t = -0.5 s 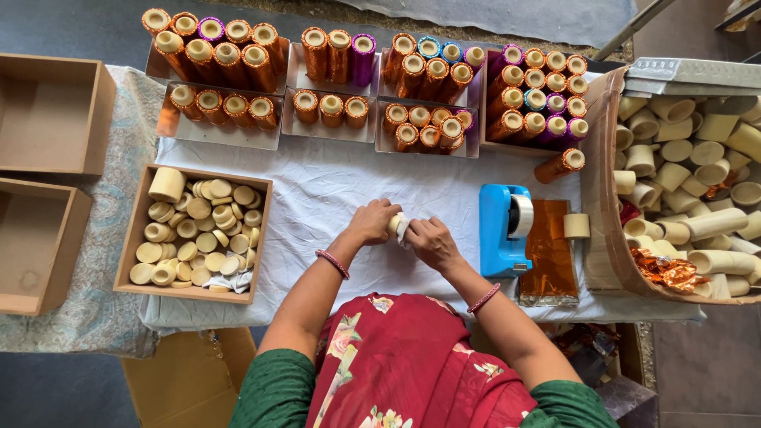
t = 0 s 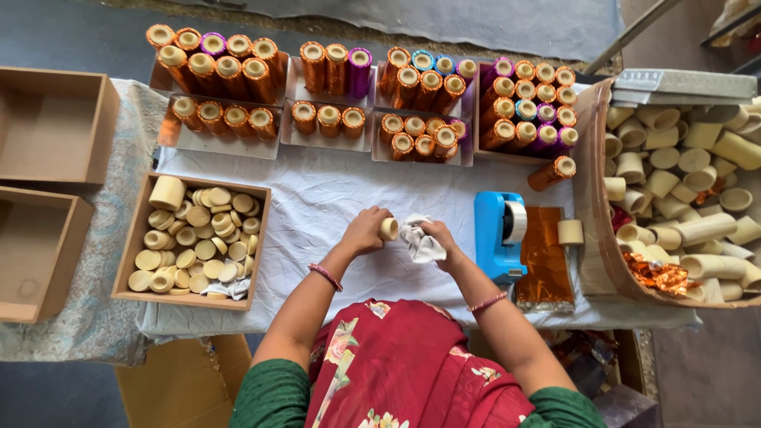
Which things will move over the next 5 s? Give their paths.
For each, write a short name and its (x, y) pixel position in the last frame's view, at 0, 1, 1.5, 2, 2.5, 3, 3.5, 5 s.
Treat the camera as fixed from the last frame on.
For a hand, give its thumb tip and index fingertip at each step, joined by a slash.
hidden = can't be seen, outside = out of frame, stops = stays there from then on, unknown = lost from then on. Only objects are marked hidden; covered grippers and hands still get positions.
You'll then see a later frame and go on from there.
short cream cardboard tube: (388, 228) (404, 215) (394, 204) (387, 196) (398, 187) (403, 189) (399, 195) (399, 196)
white wiping cloth: (421, 240) (407, 229) (406, 211) (409, 211) (417, 190) (429, 192) (427, 196) (424, 202)
left hand: (381, 241)/(390, 222) (387, 219)/(413, 176) (393, 213)/(401, 184) (393, 208)/(388, 187) (399, 192)/(387, 189) (406, 193)/(400, 174) (402, 191)/(400, 179) (409, 204)/(401, 184)
right hand: (413, 230)/(405, 226) (409, 216)/(413, 208) (410, 215)/(407, 200) (411, 220)/(403, 215) (417, 192)/(405, 190) (423, 204)/(421, 193) stops

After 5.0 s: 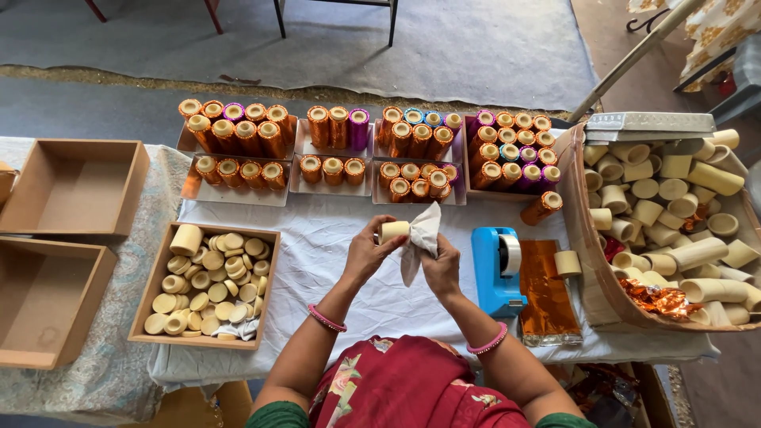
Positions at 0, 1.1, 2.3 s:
left hand: (406, 240)/(398, 223) (398, 253)/(393, 226) (401, 250)/(393, 232)

